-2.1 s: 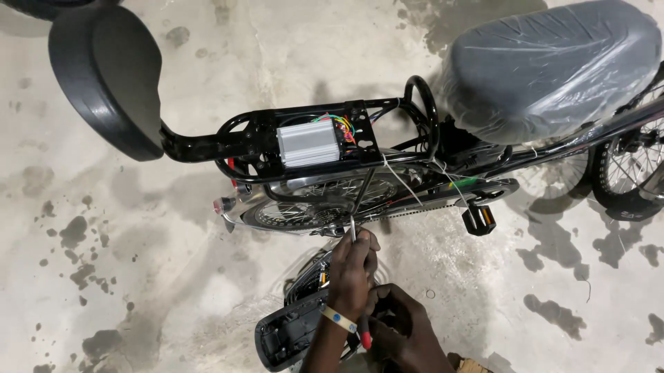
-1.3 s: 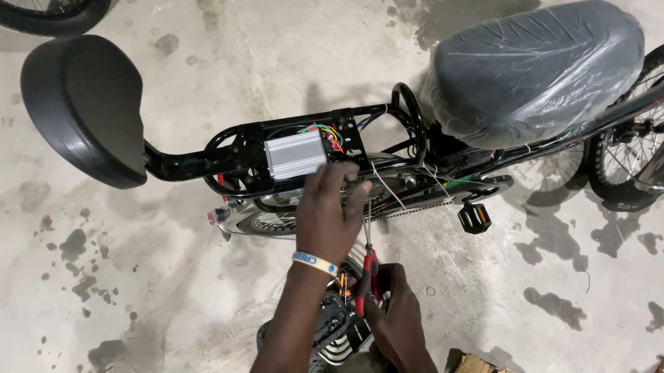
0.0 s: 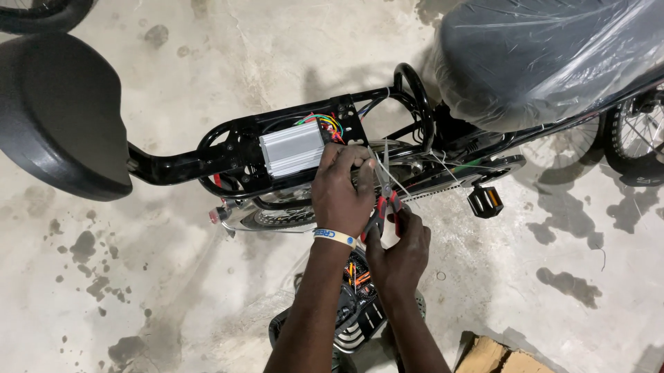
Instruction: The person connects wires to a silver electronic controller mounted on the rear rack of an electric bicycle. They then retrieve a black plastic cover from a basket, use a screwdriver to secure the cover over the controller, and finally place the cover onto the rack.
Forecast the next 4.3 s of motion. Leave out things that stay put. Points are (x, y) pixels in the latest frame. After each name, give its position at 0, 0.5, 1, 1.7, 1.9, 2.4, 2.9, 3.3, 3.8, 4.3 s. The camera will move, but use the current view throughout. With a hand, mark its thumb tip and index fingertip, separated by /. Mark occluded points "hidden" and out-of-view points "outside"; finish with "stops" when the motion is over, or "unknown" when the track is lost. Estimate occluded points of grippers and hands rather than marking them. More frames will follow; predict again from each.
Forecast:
red-handled scissors: (386, 195) (383, 195) (389, 200) (423, 197) (421, 189) (419, 192) (431, 217) (435, 197) stops
left hand: (368, 162)/(367, 159) (369, 158)/(370, 156) (345, 160)/(351, 147) (388, 161)/(365, 156) stops
right hand: (371, 227)/(393, 220) (367, 222)/(384, 223) (376, 229)/(386, 230) (398, 214)/(419, 225) (399, 210)/(416, 218) (399, 214)/(410, 219) (406, 229)/(417, 247) (412, 213)/(426, 225) stops

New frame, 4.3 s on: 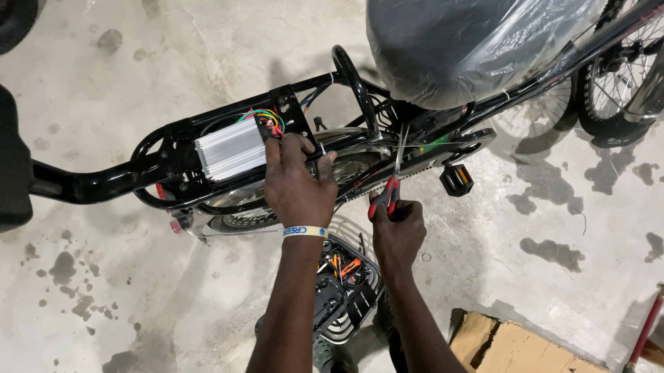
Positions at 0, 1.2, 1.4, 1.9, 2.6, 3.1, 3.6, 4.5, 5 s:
red-handled scissors: (394, 179) (373, 260) (355, 285) (343, 277) stops
black padded rack cover: (322, 303) (322, 303) (322, 303) (292, 314) (239, 331) (16, 349) outside (79, 65) (117, 109)
left hand: (332, 150)/(309, 151) (312, 189)/(312, 186) (311, 273)/(306, 265) (288, 338)/(261, 343) (225, 350)/(224, 325) (134, 333)/(125, 299) (52, 142)/(27, 98) (122, 193)/(105, 141) (164, 150)/(124, 140)
right hand: (372, 199)/(391, 211) (364, 273)/(373, 282) (352, 295)/(360, 299) (348, 298)/(353, 302) (306, 299)/(325, 274) (294, 237)/(304, 193) (263, 80)/(255, 22) (286, 119)/(281, 55) (275, 159)/(265, 83)

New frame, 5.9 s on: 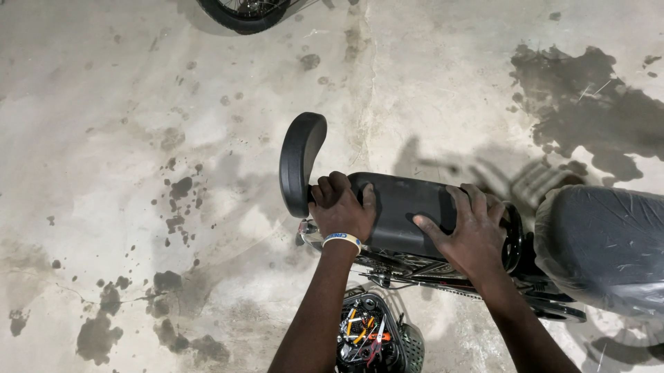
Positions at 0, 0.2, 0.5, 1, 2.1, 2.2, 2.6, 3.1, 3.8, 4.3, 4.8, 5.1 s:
black padded rack cover: (410, 213) (409, 213) (408, 211) (404, 212) (405, 217) (407, 212) (408, 222) (410, 219) (454, 164) (419, 214) (536, 190) (496, 190)
left hand: (370, 185)/(349, 194) (371, 184)/(349, 191) (371, 192)/(346, 190) (343, 196)/(350, 185) (387, 202)/(350, 171) (386, 203)/(351, 171) (382, 204)/(350, 177) (376, 202)/(345, 181) (364, 192)/(359, 167) (363, 184)/(364, 172) (411, 226)/(404, 189) (397, 238)/(405, 213)
right hand: (419, 218)/(453, 184) (418, 218)/(453, 185) (417, 226)/(450, 179) (406, 256)/(419, 179) (433, 210)/(455, 182) (436, 208)/(459, 184) (435, 213)/(457, 190) (427, 222)/(447, 183) (458, 189)/(465, 171) (453, 261)/(453, 211) (536, 242)/(542, 257) (534, 231)/(540, 240)

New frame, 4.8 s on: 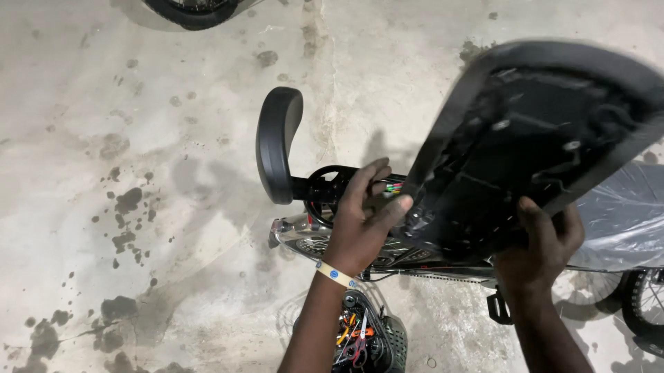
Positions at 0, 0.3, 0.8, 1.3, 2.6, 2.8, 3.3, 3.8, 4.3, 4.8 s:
black padded rack cover: (524, 150) (483, 156) (444, 183) (399, 175) (391, 174) (386, 177) (384, 177) (376, 197) (386, 200) (387, 201)
left hand: (404, 199)/(390, 165) (389, 215)/(392, 190) (331, 210)/(348, 173) (329, 191)/(344, 152) (328, 172)/(338, 156) (323, 174)/(326, 160) (325, 185)/(343, 157) (330, 209)/(336, 184) (367, 192)/(337, 159) (377, 168)/(338, 157)
right hand: (523, 205)/(531, 219) (520, 195)/(527, 202) (522, 179)/(581, 120) (440, 173)/(435, 170) (459, 162)/(447, 177) (438, 170)/(432, 173) (427, 160)/(442, 169) (407, 201)/(445, 172) (420, 180)/(453, 169) (415, 179)/(440, 164)

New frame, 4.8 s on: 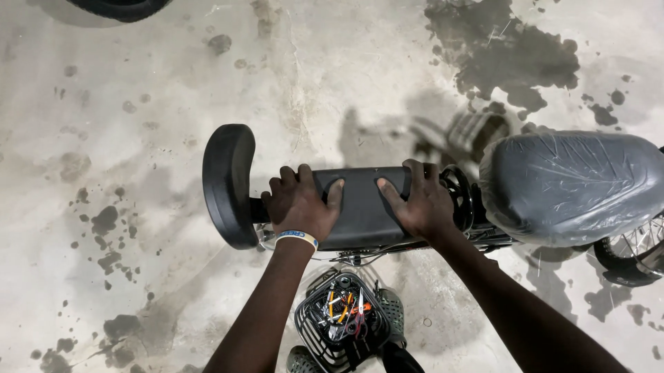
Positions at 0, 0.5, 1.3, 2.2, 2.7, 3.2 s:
left hand: (343, 179)/(304, 169) (355, 184)/(314, 171) (321, 173)/(302, 150) (386, 184)/(363, 164) (406, 216)/(407, 186) (423, 228)/(412, 179)
right hand: (384, 182)/(408, 161) (395, 172)/(421, 175) (420, 195)/(441, 179) (405, 227)/(419, 191) (654, 235)/outside (515, 211)/(526, 174)

